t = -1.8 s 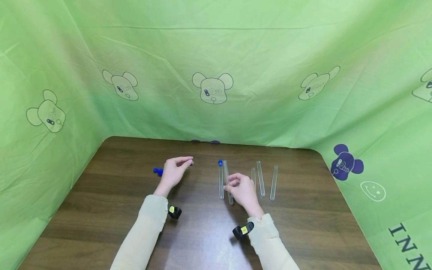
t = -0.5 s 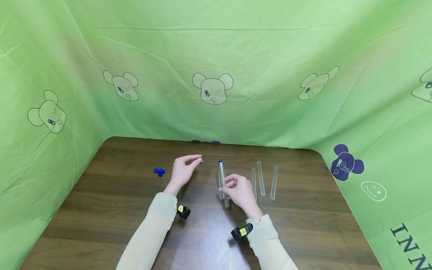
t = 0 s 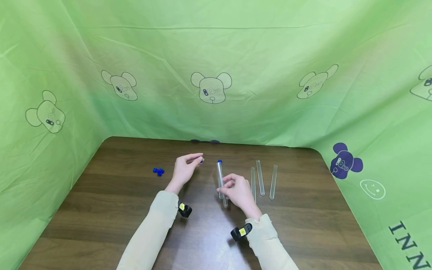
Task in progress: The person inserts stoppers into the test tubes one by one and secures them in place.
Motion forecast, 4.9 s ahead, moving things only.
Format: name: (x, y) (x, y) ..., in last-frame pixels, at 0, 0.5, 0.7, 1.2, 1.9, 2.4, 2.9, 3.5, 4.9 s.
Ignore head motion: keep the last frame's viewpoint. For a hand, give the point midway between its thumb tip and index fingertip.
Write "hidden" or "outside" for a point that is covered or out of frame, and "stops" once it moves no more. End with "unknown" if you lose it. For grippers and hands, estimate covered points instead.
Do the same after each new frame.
clear glass test tube: (222, 185) (219, 186) (217, 187) (215, 188) (213, 187) (213, 188) (213, 189) (212, 188) (211, 185)
left hand: (214, 156) (215, 156) (216, 156) (218, 157) (219, 159) (219, 160) (220, 160) (224, 163) (224, 161)
right hand: (231, 185) (228, 186) (226, 187) (224, 188) (221, 187) stops

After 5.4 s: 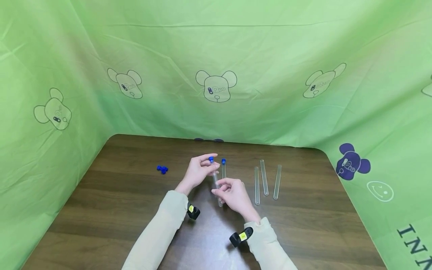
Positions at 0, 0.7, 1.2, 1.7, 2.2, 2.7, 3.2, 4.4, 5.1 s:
clear glass test tube: (217, 184) (217, 184) (217, 183) (219, 181) (222, 180) (225, 178) (228, 177) (233, 179) (233, 180)
blue stopper: (211, 159) (212, 159) (212, 159) (215, 157) (219, 155) (223, 155) (227, 153) (232, 158) (232, 160)
left hand: (230, 160) (230, 160) (230, 159) (230, 158) (227, 159) (220, 161) (215, 162) (201, 164) (186, 160)
right hand: (225, 188) (226, 188) (225, 187) (227, 185) (231, 183) (233, 182) (237, 180) (242, 181) (242, 181)

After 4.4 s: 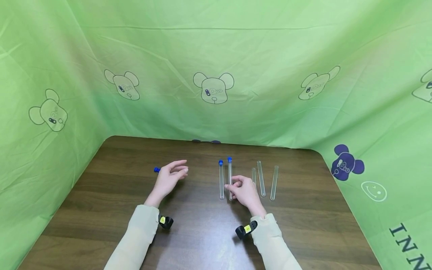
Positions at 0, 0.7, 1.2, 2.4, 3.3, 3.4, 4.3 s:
left hand: (198, 165) (184, 161) (173, 160) (172, 167) (174, 169) stops

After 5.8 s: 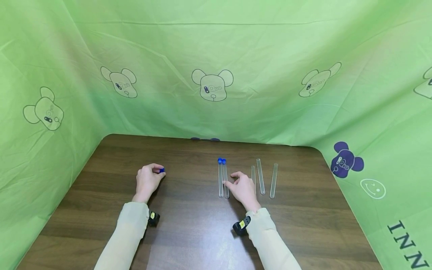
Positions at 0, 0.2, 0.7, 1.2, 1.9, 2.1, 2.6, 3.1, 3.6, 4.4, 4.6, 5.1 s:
clear glass test tube: (253, 178) (253, 178) (253, 178) (253, 178) (253, 178) (253, 178) (253, 178) (253, 178) (251, 189) (250, 189) (248, 188) (244, 187)
blue stopper: (161, 170) (161, 170) (162, 170) (163, 170) (166, 170) (166, 170) (167, 170) (171, 170) (176, 170) (188, 167) (190, 166) (192, 165)
left hand: (176, 170) (176, 169) (176, 170) (177, 169) (180, 169) (181, 170) (182, 169) (185, 169) (190, 169) (202, 167) (204, 166) (206, 165)
right hand: (239, 179) (240, 179) (241, 178) (242, 178) (248, 174) (250, 173) (259, 174) (263, 178) (263, 180) (261, 181) stops

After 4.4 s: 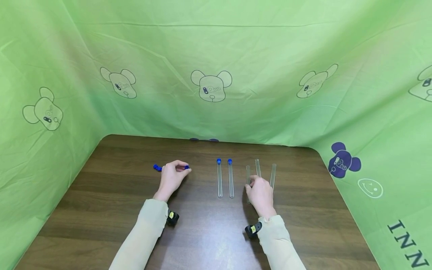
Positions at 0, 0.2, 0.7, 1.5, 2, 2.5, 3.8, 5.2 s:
clear glass test tube: (249, 184) (247, 184) (243, 183) (242, 179) (240, 179) (239, 178) (226, 184) (211, 188)
blue stopper: (187, 167) (189, 166) (191, 165) (191, 166) (191, 164) (193, 162) (199, 159) (205, 163)
left hand: (201, 167) (203, 167) (205, 165) (205, 166) (205, 164) (207, 161) (211, 158) (217, 157)
right hand: (259, 181) (258, 181) (257, 181) (255, 178) (252, 178) (247, 178) (233, 182) (220, 188)

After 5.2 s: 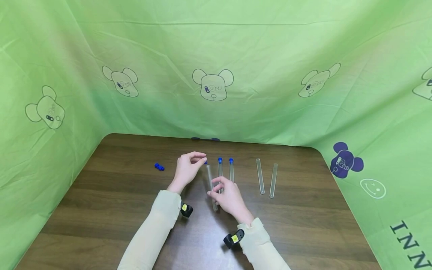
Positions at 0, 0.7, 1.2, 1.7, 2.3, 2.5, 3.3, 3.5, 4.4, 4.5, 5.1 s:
left hand: (218, 156) (219, 157) (221, 160) (223, 163) (223, 160) (223, 160) (224, 159) (224, 160) (227, 160) stops

